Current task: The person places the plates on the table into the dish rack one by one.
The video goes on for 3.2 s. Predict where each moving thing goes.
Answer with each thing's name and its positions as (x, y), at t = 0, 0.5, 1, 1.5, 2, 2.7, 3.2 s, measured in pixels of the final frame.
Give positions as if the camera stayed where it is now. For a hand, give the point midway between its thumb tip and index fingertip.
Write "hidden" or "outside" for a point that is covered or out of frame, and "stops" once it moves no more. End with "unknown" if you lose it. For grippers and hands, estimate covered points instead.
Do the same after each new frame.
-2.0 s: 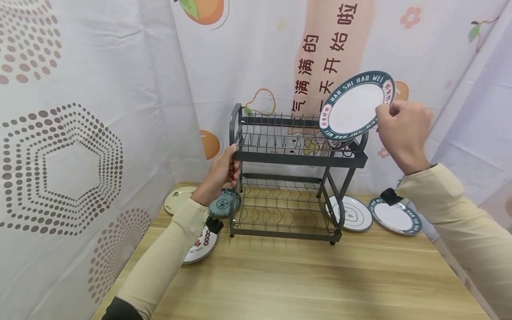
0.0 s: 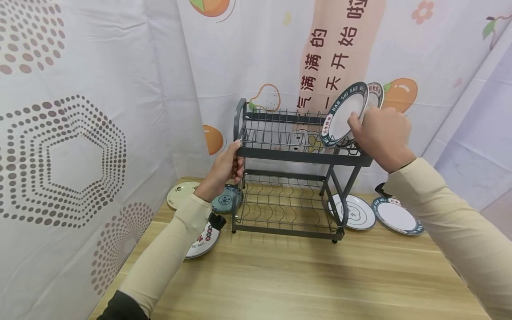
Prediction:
right hand: (365, 122) (378, 132) (398, 147) (412, 164) (424, 184) (430, 207) (430, 215)

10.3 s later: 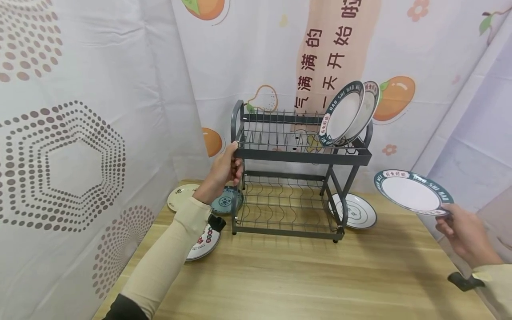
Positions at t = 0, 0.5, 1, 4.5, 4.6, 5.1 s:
white plate with teal lettered rim: (414, 193) (418, 187) (421, 181) (406, 131) (402, 129) (388, 124)
right hand: (443, 207) (450, 202) (453, 196) (447, 139) (442, 139) (428, 134)

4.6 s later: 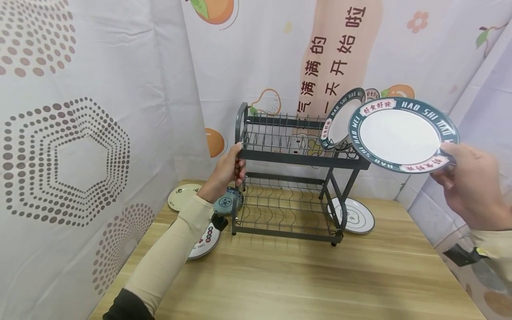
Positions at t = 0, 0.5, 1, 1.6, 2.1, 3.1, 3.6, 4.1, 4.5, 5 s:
white plate with teal lettered rim: (403, 135) (390, 130) (380, 126) (366, 118) (359, 110) (338, 113) (329, 116) stops
right hand: (441, 146) (428, 140) (416, 133) (403, 127) (395, 121) (361, 117) (347, 120) (347, 126) (345, 129) (350, 134)

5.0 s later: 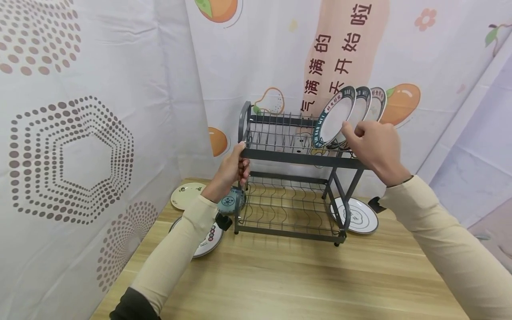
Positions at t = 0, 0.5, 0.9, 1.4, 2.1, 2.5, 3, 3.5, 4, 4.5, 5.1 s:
right hand: (354, 134) (369, 145) (388, 156) (396, 171) (394, 183) (396, 194) (395, 208) (389, 222) (382, 229) (376, 237) (371, 239)

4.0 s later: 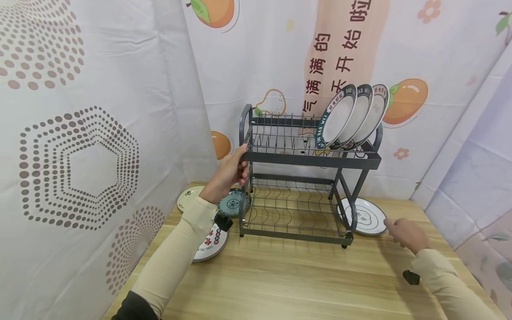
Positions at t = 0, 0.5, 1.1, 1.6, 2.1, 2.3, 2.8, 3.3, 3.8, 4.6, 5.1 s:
white plate with thin dark rim: (363, 216) (363, 216) (365, 217) (366, 218) (368, 219) (370, 220) (383, 219) (394, 210) (397, 207) (403, 198) (404, 194)
right hand: (390, 229) (384, 238) (380, 240) (382, 239) (386, 240) (388, 239) (403, 237) (415, 228) (419, 224) (430, 216) (432, 213)

